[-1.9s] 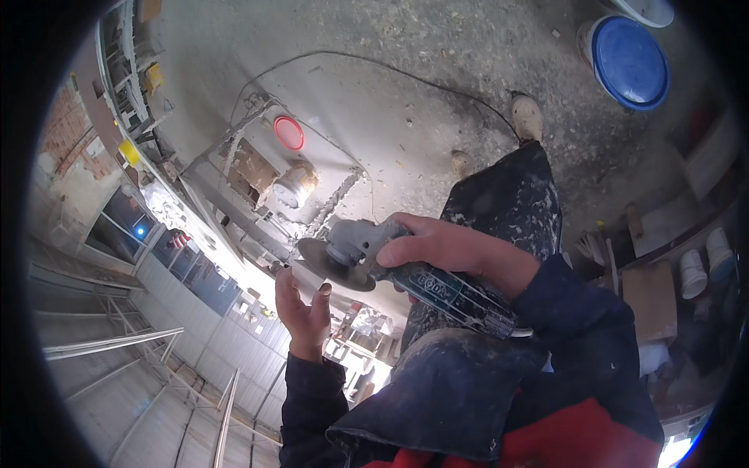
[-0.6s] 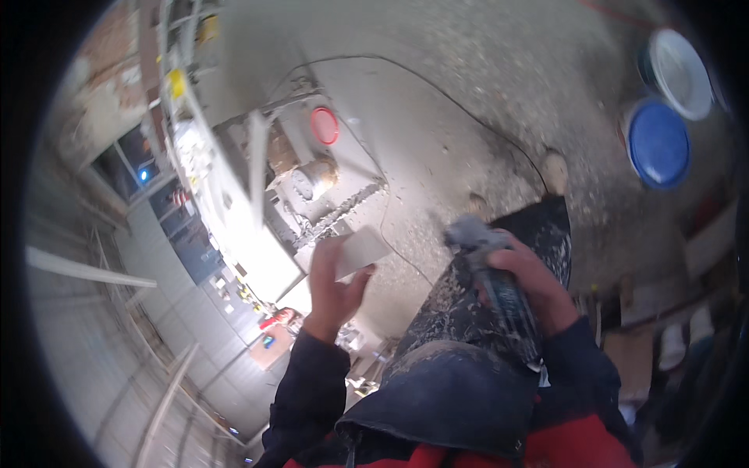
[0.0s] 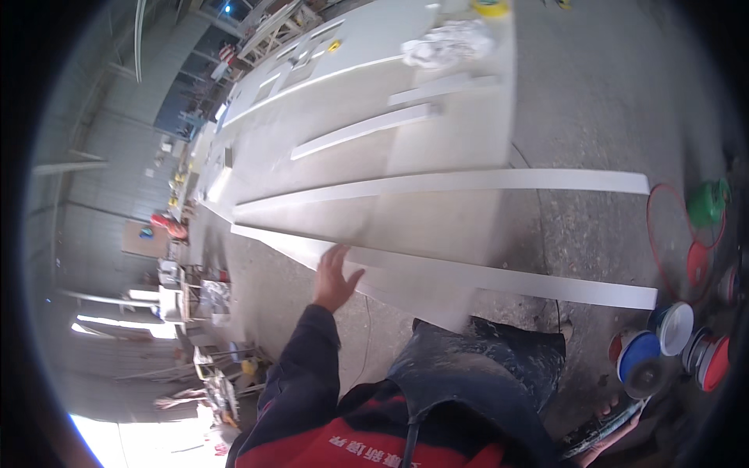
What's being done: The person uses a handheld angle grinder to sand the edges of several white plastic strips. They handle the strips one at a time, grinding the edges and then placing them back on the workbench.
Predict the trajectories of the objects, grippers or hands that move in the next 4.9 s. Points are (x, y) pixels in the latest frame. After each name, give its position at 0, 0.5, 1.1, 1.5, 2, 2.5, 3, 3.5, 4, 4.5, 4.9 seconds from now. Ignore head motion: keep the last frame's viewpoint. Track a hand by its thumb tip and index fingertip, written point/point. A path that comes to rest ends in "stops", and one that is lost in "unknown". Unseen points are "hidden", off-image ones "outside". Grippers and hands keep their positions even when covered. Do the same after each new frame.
handheld angle grinder: (614, 415) (476, 449) (311, 426) (293, 396) (262, 324) (231, 302) (234, 261) (236, 254) (250, 260) (243, 258) (238, 252)
long white plastic strip: (410, 264) (410, 264) (410, 264) (410, 264) (423, 264) (426, 281) (423, 269) (424, 269) (421, 272) stops
long white plastic strip: (410, 183) (410, 183) (428, 155) (383, 164) stops
left hand: (361, 272)/(347, 245) (293, 214)/(282, 199) (297, 183)/(292, 172) (264, 214)/(262, 199) (255, 244)/(257, 235) stops
right hand: (639, 405)/(625, 391) (508, 454)/(481, 425) (312, 443)/(325, 419) (296, 412)/(305, 390) (261, 322)/(274, 310) (224, 296)/(243, 291) (232, 267)/(238, 252) (233, 264)/(239, 246) (247, 266)/(254, 252) (240, 265)/(247, 250) (233, 262)/(242, 245)

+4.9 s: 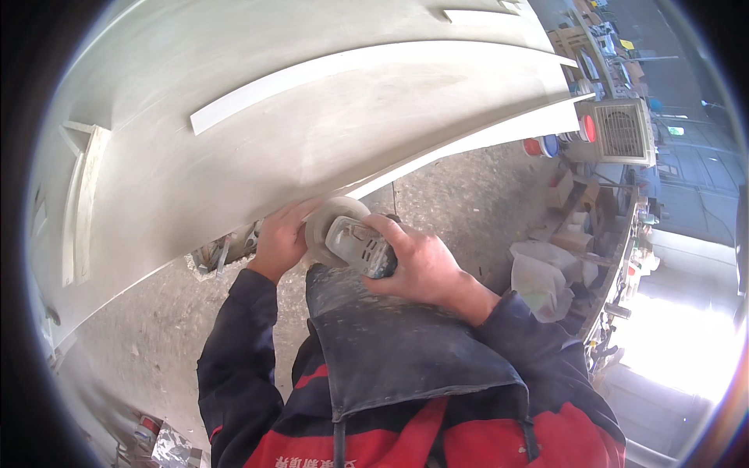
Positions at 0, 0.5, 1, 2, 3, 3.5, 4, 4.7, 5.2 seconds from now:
handheld angle grinder: (363, 248) (445, 200) (500, 189) (387, 229) (525, 166) (390, 213) (385, 210) (519, 144) (531, 187)
long white plastic strip: (454, 142) (457, 145) (459, 144) (456, 137) (449, 132) (438, 142) (453, 137) (444, 138) (459, 135)
left hand: (313, 223)/(319, 200) (316, 221)/(311, 202) (313, 220)/(310, 201) (303, 223)/(300, 203) (276, 233)/(273, 217) (311, 221)/(308, 206) (311, 220)/(310, 213) (292, 227)/(289, 216) (270, 239)/(271, 220)
right hand: (371, 280)/(371, 218) (437, 223)/(455, 179) (488, 191)/(512, 172) (395, 261)/(404, 205) (520, 156)/(536, 150) (395, 245)/(396, 186) (392, 243)/(394, 185) (510, 151)/(526, 133) (542, 168)/(540, 168)

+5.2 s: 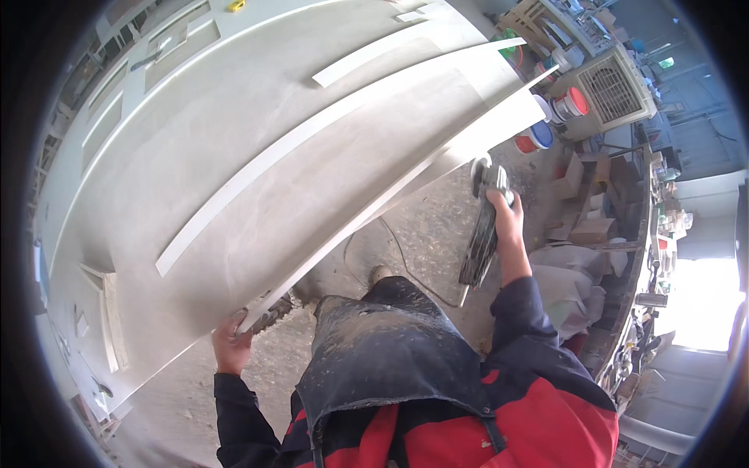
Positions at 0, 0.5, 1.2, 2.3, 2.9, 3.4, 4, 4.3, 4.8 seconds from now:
handheld angle grinder: (488, 216) (500, 233) (530, 212) (450, 204) (496, 154) (537, 126) (472, 183) (512, 138) (540, 121)
long white plastic strip: (398, 185) (391, 176) (431, 164) (424, 178) (438, 164) (434, 166) (431, 174) (438, 161) (434, 158)
left hand: (247, 329)/(243, 315) (236, 336)/(226, 321) (346, 241)/(341, 220) (365, 248)/(356, 245) (350, 260)/(344, 255) (346, 259)/(341, 256) (355, 256)/(347, 252) (344, 265)/(340, 260) (342, 265)/(333, 262)
right hand: (491, 192)/(497, 188) (516, 215)/(499, 218) (538, 204)/(532, 195) (467, 224)/(449, 182) (500, 172)/(499, 140) (531, 130)/(540, 115) (487, 204)/(476, 166) (514, 153)/(517, 128) (532, 122)/(543, 111)

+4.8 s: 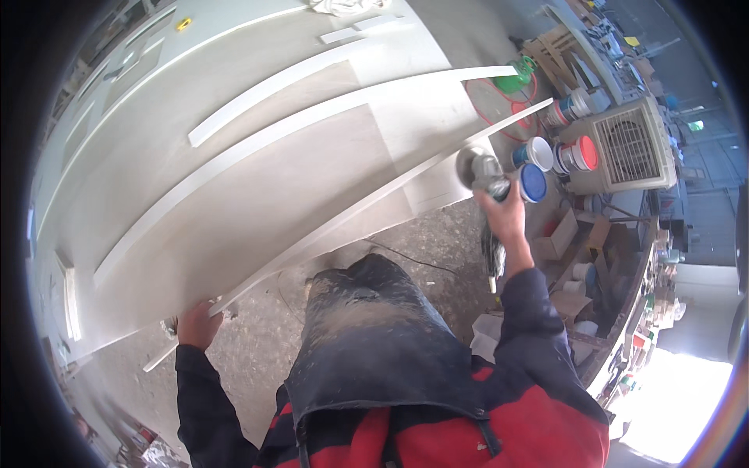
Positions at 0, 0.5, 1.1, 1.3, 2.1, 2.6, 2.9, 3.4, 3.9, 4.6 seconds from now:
handheld angle grinder: (491, 191) (289, 295) (441, 190) (475, 168) (492, 234) (487, 252) (492, 252) (502, 265) (455, 236) (401, 220)
long white plastic strip: (349, 214) (315, 233) (347, 217) (356, 210) (346, 215) (336, 216) (347, 209) (355, 202) (334, 214) (337, 212)
left hand: (218, 314)/(213, 309) (226, 312)/(221, 306) (219, 314)/(216, 307) (218, 316)/(214, 309) (195, 326)/(188, 316) (213, 311)/(195, 286) (322, 244)/(307, 218) (319, 233)/(307, 212) (270, 259)/(259, 256) (264, 260)/(253, 252)
right hand: (476, 192)/(503, 175) (310, 320)/(293, 268) (434, 212)/(454, 174) (464, 183)/(488, 157) (504, 206)/(503, 205) (503, 226)/(500, 223) (509, 228)/(505, 226) (522, 242)/(517, 239) (442, 254)/(467, 221) (401, 246)/(416, 203)

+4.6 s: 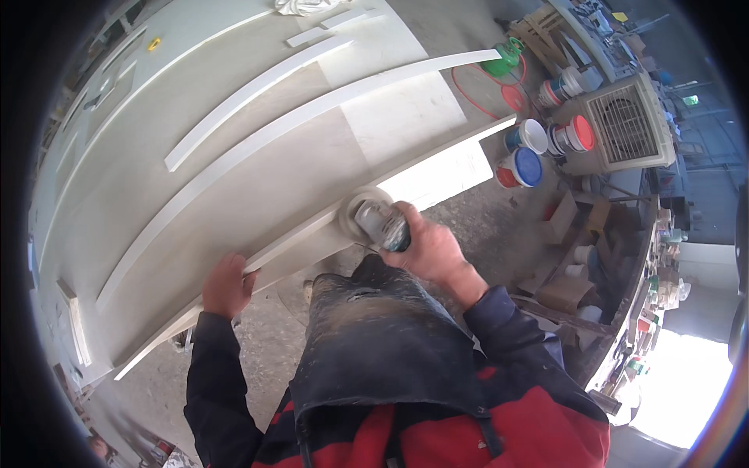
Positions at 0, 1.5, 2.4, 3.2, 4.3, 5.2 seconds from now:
handheld angle grinder: (384, 226) (541, 145) (354, 263) (492, 189) (478, 191) (539, 171)
long white plastic strip: (322, 220) (358, 202) (313, 242) (327, 228) (350, 219) (345, 219)
left hand: (254, 275)/(242, 269) (241, 287)/(226, 283) (259, 280)/(252, 274) (255, 284)/(250, 277) (248, 290)/(243, 279) (245, 292)/(237, 283)
right hand: (386, 254)/(398, 206) (531, 145)/(552, 140) (365, 289)/(365, 236) (477, 193)/(502, 173) (471, 211)/(491, 180) (529, 167)/(546, 165)

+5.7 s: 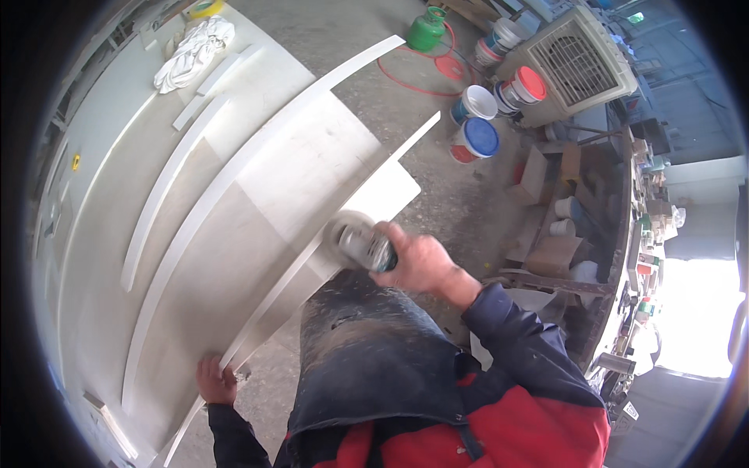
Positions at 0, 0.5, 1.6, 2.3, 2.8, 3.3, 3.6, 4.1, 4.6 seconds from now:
handheld angle grinder: (369, 248) (478, 144) (486, 191) (473, 228) (463, 232) (462, 232) (458, 239) (455, 259) (457, 259)
long white plastic strip: (293, 269) (292, 270) (267, 280) (257, 258) (230, 243) (235, 231) stops
long white plastic strip: (220, 184) (220, 184) (220, 184) (220, 184) (220, 184) (220, 216) (239, 190) (247, 141) (241, 135)
left hand: (229, 366)/(219, 359) (230, 368)/(220, 362) (242, 334)/(227, 314) (221, 325)/(206, 306) (204, 302)/(190, 286) (193, 286)/(176, 265) (193, 254)/(186, 240) (166, 242)/(172, 240) (170, 250)/(170, 249)
right hand: (377, 275)/(382, 227) (465, 146)/(490, 135) (493, 175)/(488, 167) (483, 201)/(481, 194) (477, 206)/(476, 197) (472, 208)/(472, 200) (466, 215)/(471, 202) (464, 237)/(473, 224) (467, 237)/(474, 225)

